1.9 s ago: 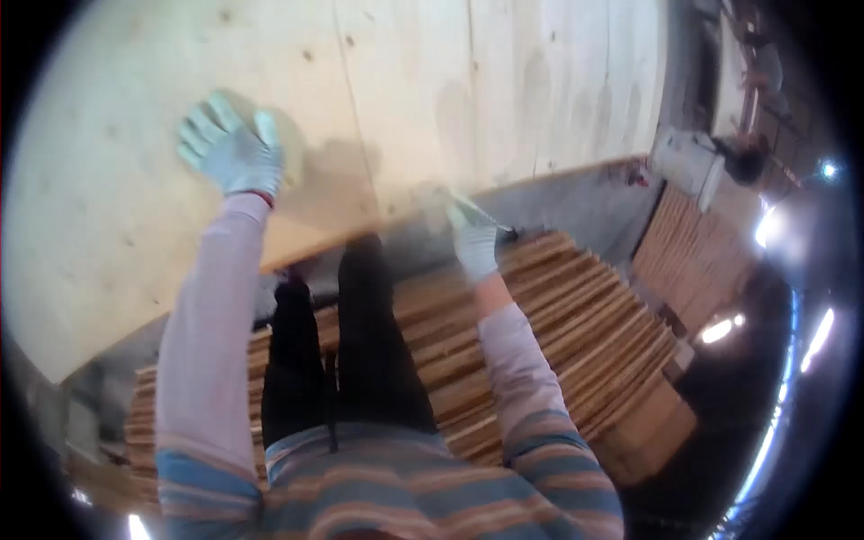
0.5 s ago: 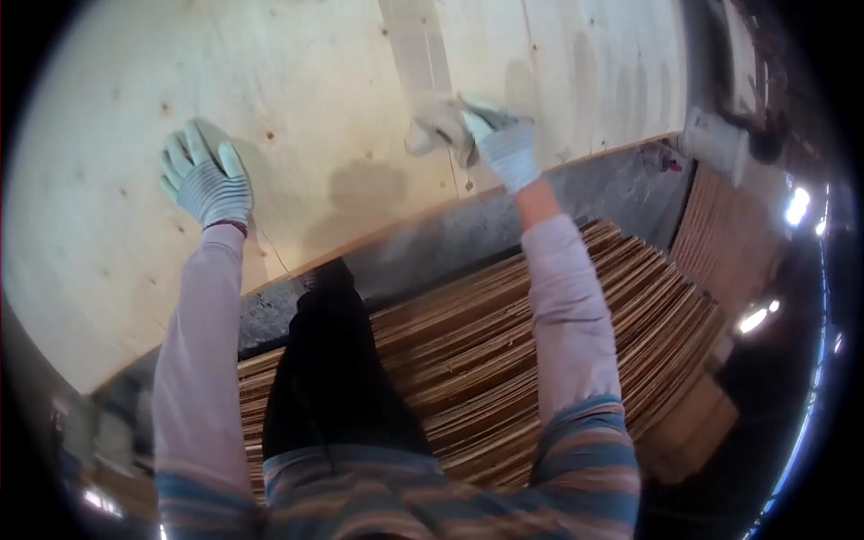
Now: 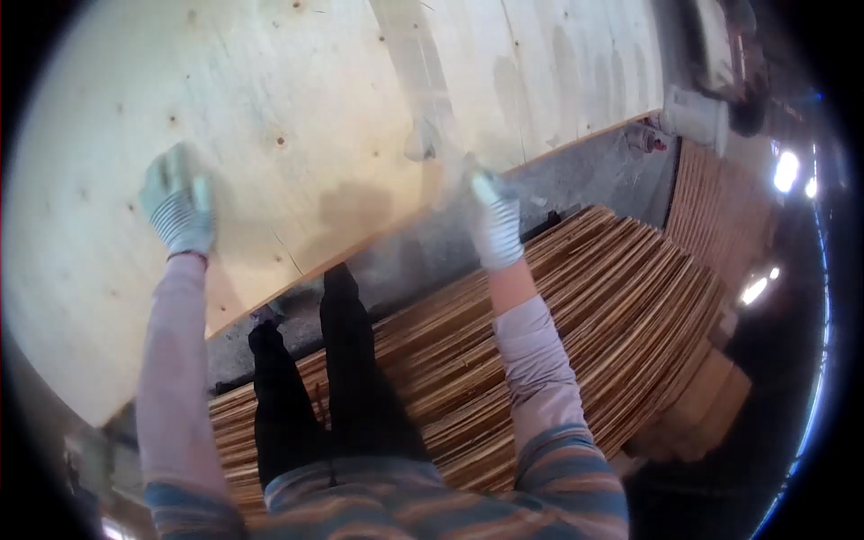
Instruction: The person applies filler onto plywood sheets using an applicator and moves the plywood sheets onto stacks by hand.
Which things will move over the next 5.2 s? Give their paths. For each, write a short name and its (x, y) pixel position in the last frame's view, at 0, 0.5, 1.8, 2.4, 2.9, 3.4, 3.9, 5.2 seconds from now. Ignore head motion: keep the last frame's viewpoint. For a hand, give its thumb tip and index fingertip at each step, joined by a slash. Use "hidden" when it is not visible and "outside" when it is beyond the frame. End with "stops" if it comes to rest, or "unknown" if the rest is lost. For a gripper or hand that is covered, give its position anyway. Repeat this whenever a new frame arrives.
putty scraper with lump of filler: (466, 175) (371, 237) (161, 363) hidden (61, 243) (146, 317) (109, 375) (123, 412)
left hand: (204, 177)/(177, 146) (172, 189)/(136, 173) (87, 324)/(71, 315) (43, 315)/(32, 315) unknown
right hand: (470, 177)/(464, 164) (364, 247)/(363, 229) (167, 365)/(158, 359) unknown

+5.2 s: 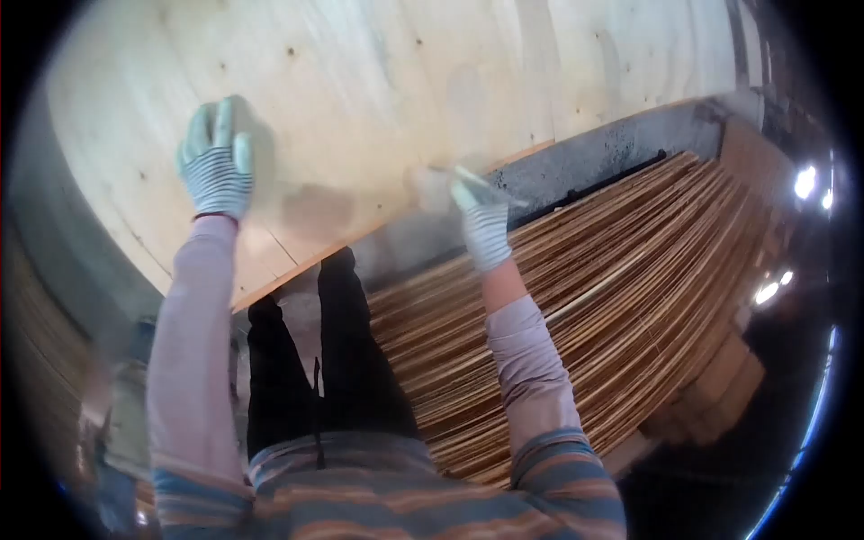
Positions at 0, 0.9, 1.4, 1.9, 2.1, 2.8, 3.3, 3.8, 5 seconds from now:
putty scraper with lump of filler: (462, 182) (290, 235) (263, 294) (243, 294) (242, 375) outside (504, 539) (514, 495) (507, 518)
left hand: (237, 141)/(212, 108) (141, 228)/(117, 222) (145, 231)/(120, 222) (139, 243)/(119, 228) (153, 232)/(140, 212) (398, 452)/(403, 434) (586, 478)/(595, 475) (594, 461)/(605, 459) (603, 453)/(607, 454)
right hand: (450, 183)/(451, 166) (282, 240)/(284, 219) (263, 300)/(264, 283) (246, 296)/(229, 290) (233, 370)/(231, 356) outside (506, 538)/(508, 537) (518, 496)/(513, 495) (509, 518)/(506, 514)

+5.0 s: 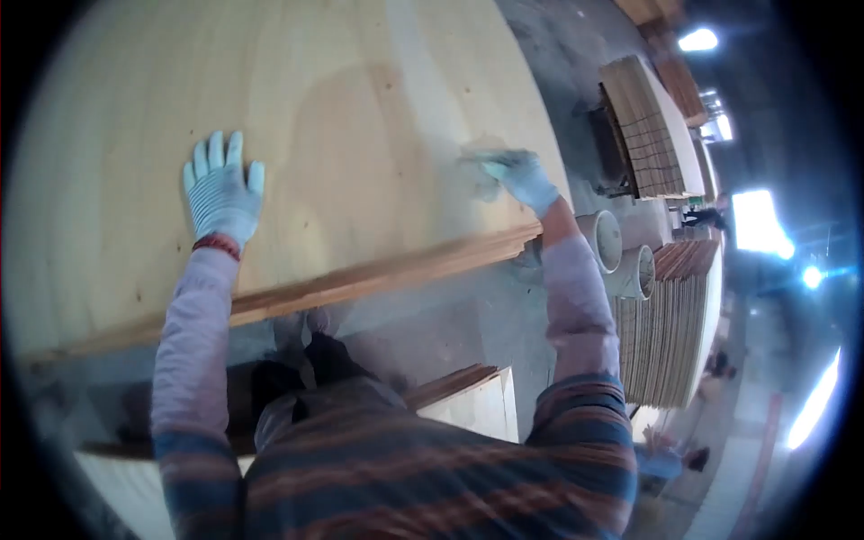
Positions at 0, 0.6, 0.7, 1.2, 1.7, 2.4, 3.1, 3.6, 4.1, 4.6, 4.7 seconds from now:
putty scraper with lump of filler: (489, 162) (349, 174) (346, 243) (111, 251) (113, 344) hidden (40, 347) (21, 272) hidden hidden hidden
left hand: (251, 166)/(233, 135) (228, 439)/(234, 426) (204, 446)/(206, 440) (137, 458)/(137, 449) (41, 396)/(42, 393) unknown
right hand: (488, 168)/(482, 158) (342, 180)/(337, 170) (335, 249)/(333, 236) (100, 242)/(107, 225) (112, 352)/(115, 339) unknown

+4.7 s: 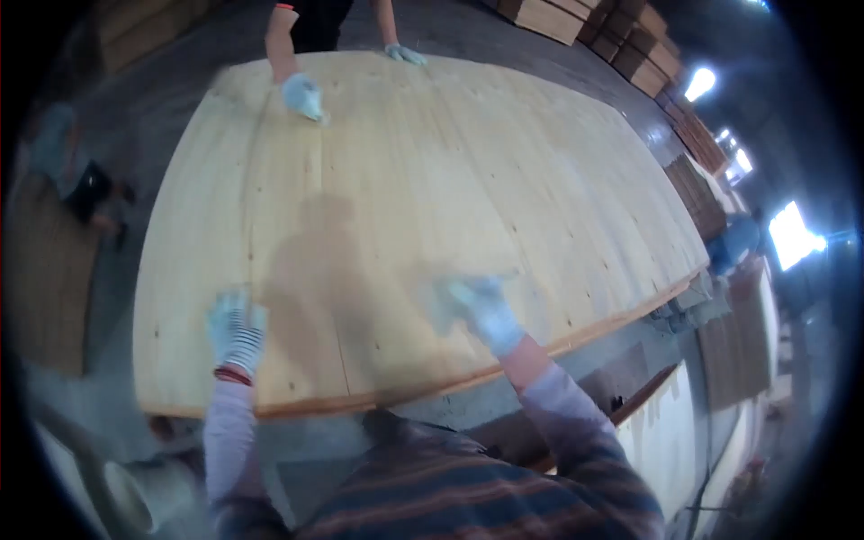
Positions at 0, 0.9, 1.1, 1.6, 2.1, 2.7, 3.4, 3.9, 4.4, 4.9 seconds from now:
putty scraper with lump of filler: (459, 290) (324, 277) (323, 410) (335, 279) (172, 411) (155, 420) (138, 521) hidden hidden hidden
large pale plywood sheet: (425, 202) (425, 202) (425, 202) (425, 202) (425, 202) (425, 202) (425, 202) (425, 202) (425, 202) (476, 252)
left hand: (258, 317)/(242, 296) (206, 304)/(188, 285) (218, 312)/(203, 287) (149, 336)/(135, 324) (139, 340)/(135, 323) (132, 361)/(133, 339) (156, 405)/(169, 407) (141, 397)/(160, 391) (179, 474)/(202, 470) (165, 352)/(156, 324)
right hand: (450, 289)/(441, 285) (309, 304)/(308, 298) (316, 412)/(310, 401) (331, 289)/(340, 285) (170, 406)/(173, 395) (145, 423)/(156, 419) (133, 520)/(138, 525) (167, 513)/(171, 515) (214, 489)/(219, 474) (218, 475)/(224, 467)

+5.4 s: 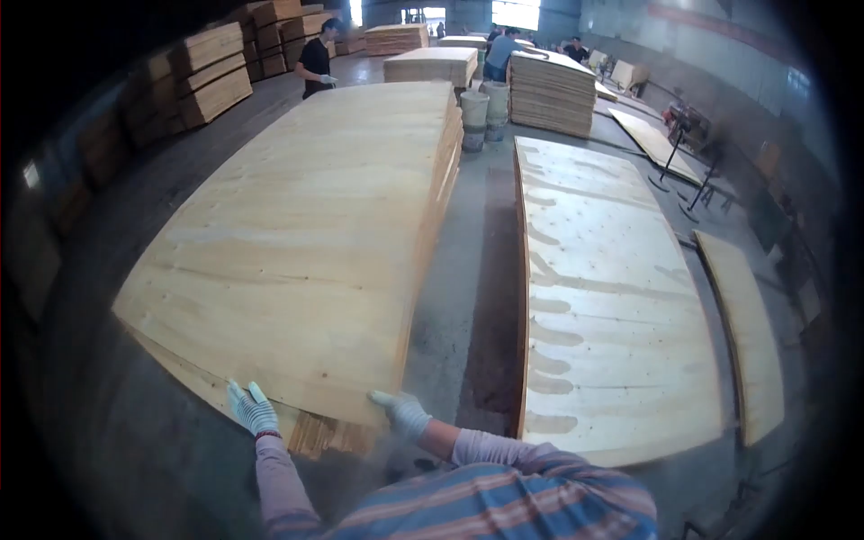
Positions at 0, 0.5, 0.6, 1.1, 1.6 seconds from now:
large pale plywood sheet: (324, 202) (351, 196) (349, 199) (351, 197) (361, 190)
left hand: (252, 384)/(230, 381) (235, 354)/(218, 345) (242, 350)/(224, 341) (242, 350)/(225, 341) (223, 347)/(205, 345)
right hand: (373, 394)/(378, 397) (528, 345)/(526, 353) (542, 333)/(538, 345) (547, 331)/(545, 353) (553, 359)/(544, 376)

